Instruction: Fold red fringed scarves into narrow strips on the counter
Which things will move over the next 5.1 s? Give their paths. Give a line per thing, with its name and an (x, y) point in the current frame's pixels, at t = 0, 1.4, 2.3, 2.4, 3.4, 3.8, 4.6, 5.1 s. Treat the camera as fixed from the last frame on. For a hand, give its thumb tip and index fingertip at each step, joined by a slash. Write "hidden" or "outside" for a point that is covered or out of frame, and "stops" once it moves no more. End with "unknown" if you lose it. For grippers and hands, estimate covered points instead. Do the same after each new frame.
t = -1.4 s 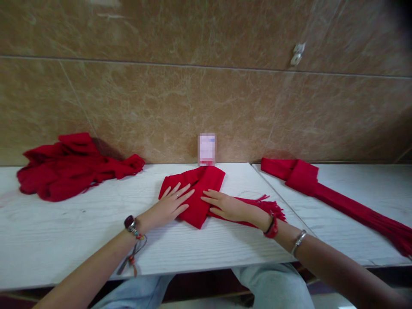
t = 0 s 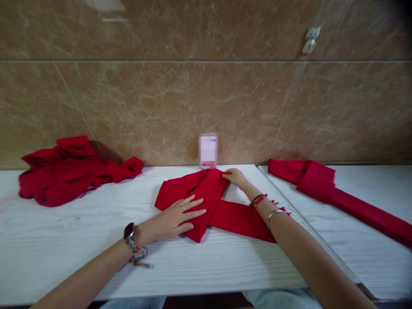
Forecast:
red fringed scarf: (207, 204) (211, 208) (209, 213) (209, 213) (201, 214) (203, 214) (182, 223) (182, 223)
left hand: (194, 226)/(206, 212) (202, 237)/(210, 236) (201, 242)/(209, 217) (202, 242)/(209, 217) (185, 202)/(187, 192) (190, 198)/(191, 196) (167, 190)/(165, 182) (173, 193)/(172, 177)
right hand: (223, 176)/(222, 177) (227, 204)/(218, 207) (210, 201)/(201, 193) (217, 192)/(209, 184) (196, 197)/(196, 194) (200, 193)/(202, 189) (195, 211)/(186, 196) (212, 222)/(201, 198)

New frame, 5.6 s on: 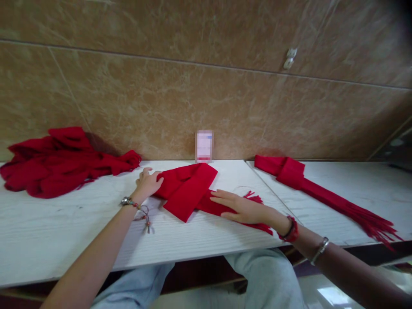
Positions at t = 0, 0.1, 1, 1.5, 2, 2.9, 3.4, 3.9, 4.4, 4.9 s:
red fringed scarf: (194, 194) (194, 194) (194, 194) (176, 177) (188, 174) (182, 175) (177, 175) (176, 176) (174, 178) (174, 182)
left hand: (162, 177)/(162, 172) (172, 180)/(174, 171) (163, 189)/(163, 179) (189, 196)/(192, 185) stops
right hand: (224, 215)/(211, 201) (217, 220)/(204, 208) (243, 203)/(236, 199) (217, 204)/(214, 205) (232, 203)/(232, 205) (240, 193)/(239, 195) (228, 187)/(224, 190) (220, 196)/(219, 200) (219, 205)/(218, 209) (239, 190)/(238, 195)

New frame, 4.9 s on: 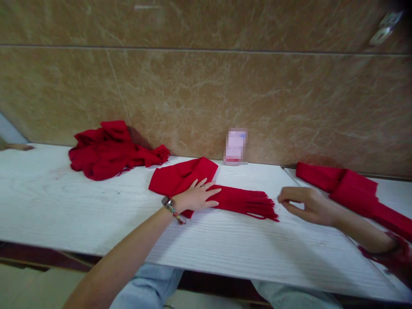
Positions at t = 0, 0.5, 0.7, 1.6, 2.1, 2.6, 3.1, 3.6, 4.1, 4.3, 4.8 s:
red fringed scarf: (200, 180) (194, 191) (195, 189) (196, 187) (211, 192) (223, 201) (232, 189) (232, 187) (232, 206) (232, 206) (231, 197)
left hand: (215, 199)/(218, 187) (182, 193)/(177, 190) (175, 182)/(168, 179) (167, 175)/(162, 169) (182, 178)/(179, 164) (198, 187)/(201, 173) (186, 190)/(192, 192) (180, 189)/(187, 194) (192, 195)/(197, 183) (192, 183)/(192, 170) (198, 176)/(195, 175)
right hand: (278, 203)/(276, 209) (196, 185)/(190, 177) (199, 168)/(195, 161) (196, 167)/(191, 163) (225, 178)/(223, 166) (225, 191)/(218, 180) (202, 201)/(202, 199) (204, 200)/(198, 196) (218, 202)/(210, 189) (244, 173)/(241, 161) (246, 172)/(247, 175)

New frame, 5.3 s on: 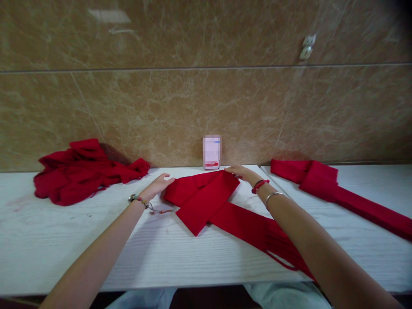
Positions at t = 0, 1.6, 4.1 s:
left hand: (177, 179)/(173, 177) (222, 173)/(223, 170) unknown
right hand: (223, 171)/(225, 174) (227, 170)/(224, 168) (232, 178)/(233, 177)

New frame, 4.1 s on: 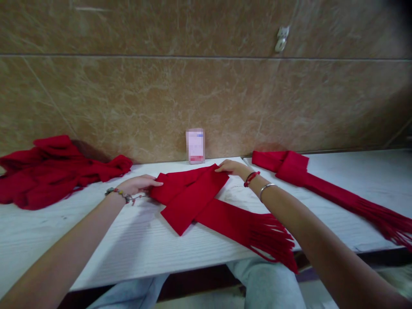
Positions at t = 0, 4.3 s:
red fringed scarf: (196, 199) (295, 167)
right hand: (216, 171)/(217, 170) (303, 143)/(301, 140)

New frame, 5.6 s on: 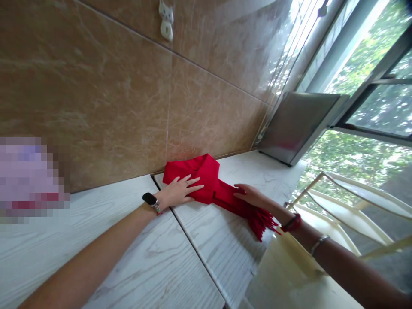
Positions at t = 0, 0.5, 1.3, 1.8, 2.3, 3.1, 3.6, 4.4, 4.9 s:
red fringed scarf: (206, 182) (206, 182) (208, 183) (208, 183) (213, 177) (213, 177) (213, 177) (216, 178) (217, 179)
left hand: (193, 199)/(204, 187) (194, 196)/(203, 188) (194, 195)/(201, 187) (194, 194)/(201, 188) (196, 196)/(200, 188) (216, 197)/(221, 189) (211, 193)/(222, 189) (222, 202)/(228, 197) (222, 204)/(228, 199)
right hand: (234, 194)/(231, 189) (235, 192)/(234, 193) (241, 194)/(232, 192) (248, 201)/(237, 193) (243, 201)/(236, 186) (240, 200)/(229, 194) (246, 206)/(234, 198) unknown

